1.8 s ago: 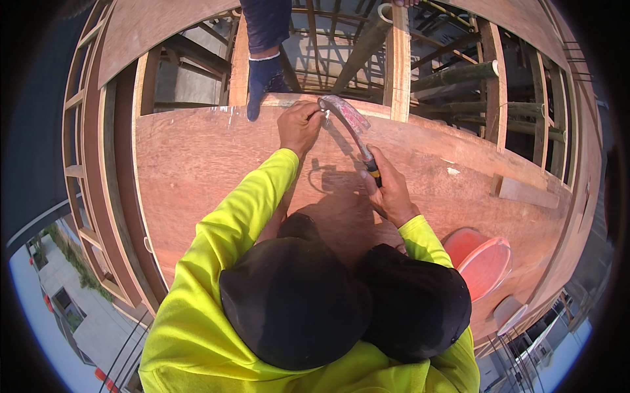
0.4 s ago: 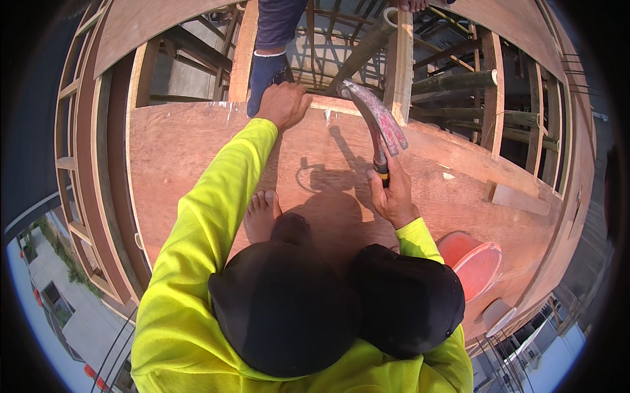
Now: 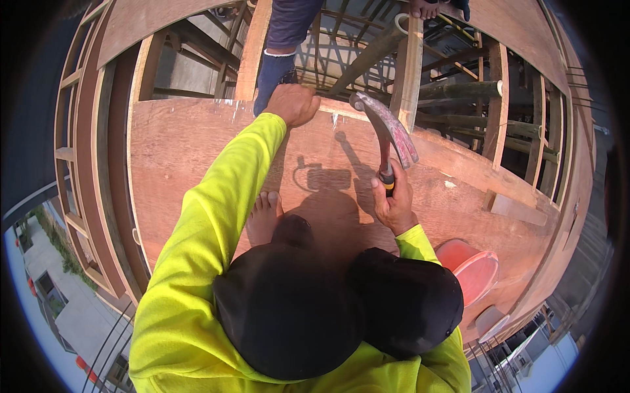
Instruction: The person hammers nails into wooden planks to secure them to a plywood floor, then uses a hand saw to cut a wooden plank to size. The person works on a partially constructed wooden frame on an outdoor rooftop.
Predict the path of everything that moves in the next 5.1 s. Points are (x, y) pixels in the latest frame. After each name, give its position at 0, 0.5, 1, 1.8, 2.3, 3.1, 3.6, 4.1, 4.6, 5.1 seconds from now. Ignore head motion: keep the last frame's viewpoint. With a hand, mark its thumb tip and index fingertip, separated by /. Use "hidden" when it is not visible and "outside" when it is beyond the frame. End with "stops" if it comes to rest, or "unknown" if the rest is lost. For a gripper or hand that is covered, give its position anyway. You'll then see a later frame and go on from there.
claw hammer with red shaft and black-yellow grip: (385, 155) (363, 159) (373, 158) (389, 151) (411, 180) (359, 154) (367, 166) (359, 151) (379, 157) (357, 160)
right hand: (372, 181)/(384, 158) (366, 186)/(375, 166) (369, 184)/(381, 164) (374, 179)/(384, 166) (374, 174)/(381, 169) (369, 174)/(376, 166) (368, 191)/(378, 177) (364, 174)/(372, 166) (362, 173)/(370, 160) (366, 185)/(374, 177)

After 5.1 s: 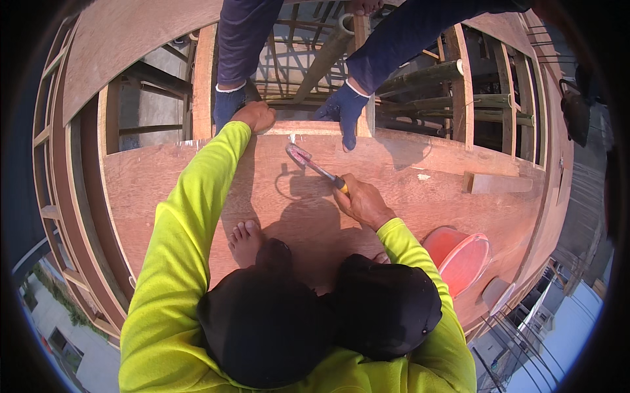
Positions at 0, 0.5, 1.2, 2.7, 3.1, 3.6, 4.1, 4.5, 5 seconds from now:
claw hammer with red shaft and black-yellow grip: (324, 173) (426, 158) (412, 146) (372, 133) (369, 134) (371, 140) (371, 144) (374, 143) (368, 149)
left hand: (275, 110)/(265, 118) (292, 144)/(280, 118) (296, 157)/(283, 124) (283, 148)/(266, 125) (281, 149)/(262, 127) (276, 146)/(249, 125) (269, 151)/(243, 129) (267, 167)/(245, 146) (257, 162)/(235, 147)
right hand: (337, 196)/(344, 186) (414, 175)/(416, 170) (410, 165)/(411, 138) (380, 133)/(370, 125) (374, 138)/(359, 132) (376, 144)/(361, 137) (377, 147)/(363, 142) (381, 147)/(367, 141) (379, 148)/(369, 144)

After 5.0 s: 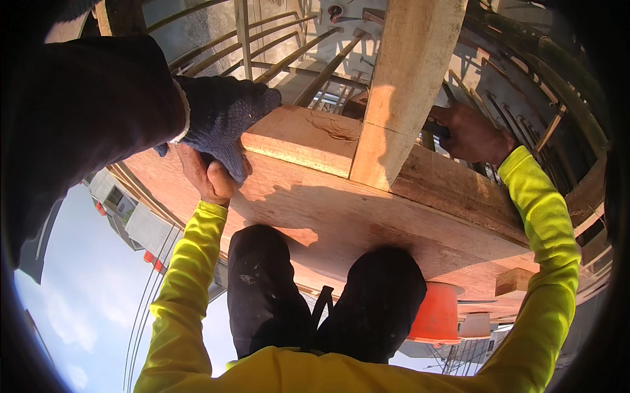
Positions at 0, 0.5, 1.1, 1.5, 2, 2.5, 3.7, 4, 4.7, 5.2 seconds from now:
claw hammer with red shaft and black-yellow grip: (428, 126) (499, 93) (450, 244) (421, 224) (421, 224) (421, 224) (429, 232) (423, 240) (432, 188) (332, 103)
long steel nail: hidden hidden hidden hidden hidden hidden (315, 152) (313, 89) (335, 72) (338, 71)
left hand: (206, 163)/(193, 126) (218, 149)/(207, 116) (225, 130)/(208, 98) (197, 90)/(194, 64) (302, 252)/(331, 246) (283, 260)/(304, 255) (337, 171)/(342, 167) (328, 100)/(334, 101) (344, 80)/(350, 91) (350, 93)/(355, 103)
right hand: (445, 137)/(432, 121) (510, 128)/(516, 109) (423, 261)/(434, 253) (410, 310)/(421, 300) (451, 278)/(457, 269) (441, 267)/(446, 260) (407, 245)/(432, 245) (398, 252)/(412, 241) (429, 277)/(465, 224) (374, 222)/(334, 65)

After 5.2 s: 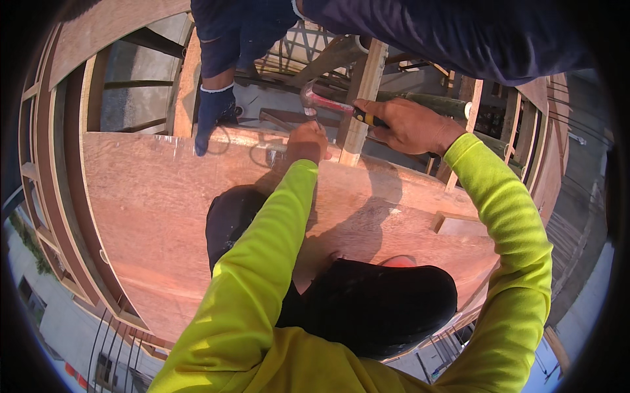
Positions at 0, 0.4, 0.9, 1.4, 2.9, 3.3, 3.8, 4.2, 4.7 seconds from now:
claw hammer with red shaft and black-yellow grip: (352, 110) (352, 109) (345, 77) (349, 113) (340, 120) (339, 117) (331, 95) (314, 76) (335, 107)
left hand: (321, 133)/(324, 138) (323, 134)/(325, 139) (324, 132)/(324, 136) (323, 134)/(325, 141) (168, 155)/(141, 158) stops
right hand: (376, 128)/(359, 98) (375, 123)/(355, 91) (367, 109)/(351, 79) (372, 119)/(352, 94) (362, 122)/(334, 90) (357, 117)/(331, 89) (353, 116)/(328, 82) (342, 112)/(318, 75) (352, 117)/(324, 78)

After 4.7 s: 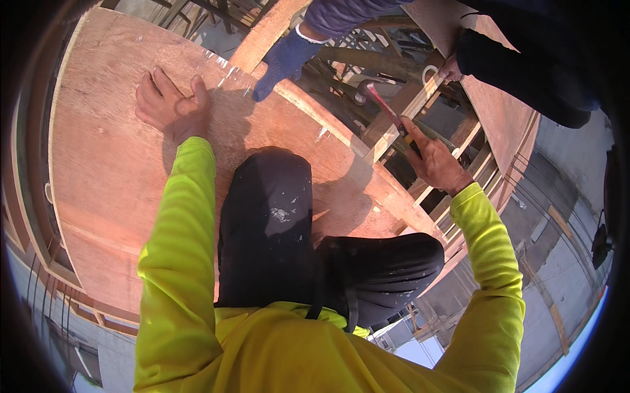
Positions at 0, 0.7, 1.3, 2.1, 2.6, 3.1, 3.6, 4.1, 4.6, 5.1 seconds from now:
claw hammer with red shaft and black-yellow grip: (396, 119) (397, 123) (407, 79) (419, 100) (390, 153) (392, 138) (417, 71) (418, 124) (394, 159) (404, 180)
right hand: (407, 134)/(406, 95) (408, 141)/(406, 102) (406, 128)/(411, 86) (404, 144)/(414, 102) (404, 169)/(406, 133) (402, 162)/(400, 125) (405, 123)/(420, 80) (404, 164)/(417, 127) (400, 180)/(401, 142) (400, 209)/(400, 198)

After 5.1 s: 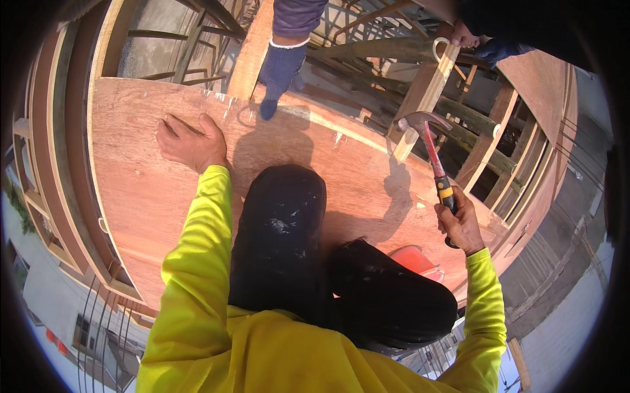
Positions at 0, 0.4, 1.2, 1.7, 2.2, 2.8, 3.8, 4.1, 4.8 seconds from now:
claw hammer with red shaft and black-yellow grip: (439, 174) (373, 232) (364, 233) (364, 233) (364, 233) (365, 223) (341, 67) (299, 65) (296, 110)
long steel nail: hidden hidden hidden hidden (415, 257) (334, 183) (235, 67) (231, 78) (217, 97)
left hand: (202, 113)/(168, 113) (198, 102)/(164, 100) (195, 99)/(188, 82) (182, 109)/(173, 85) (390, 255)/(401, 245) (331, 181)/(337, 182) (237, 71)/(235, 69) (230, 83)/(228, 77) (222, 92)/(225, 89)
right hand: (438, 207)/(438, 195) (367, 250)/(366, 244) (421, 274)/(422, 270) (408, 244)/(409, 243) (424, 266)/(427, 262) (362, 230)/(373, 221) (351, 89)/(353, 73) (318, 76)/(316, 67) (318, 106)/(310, 104)

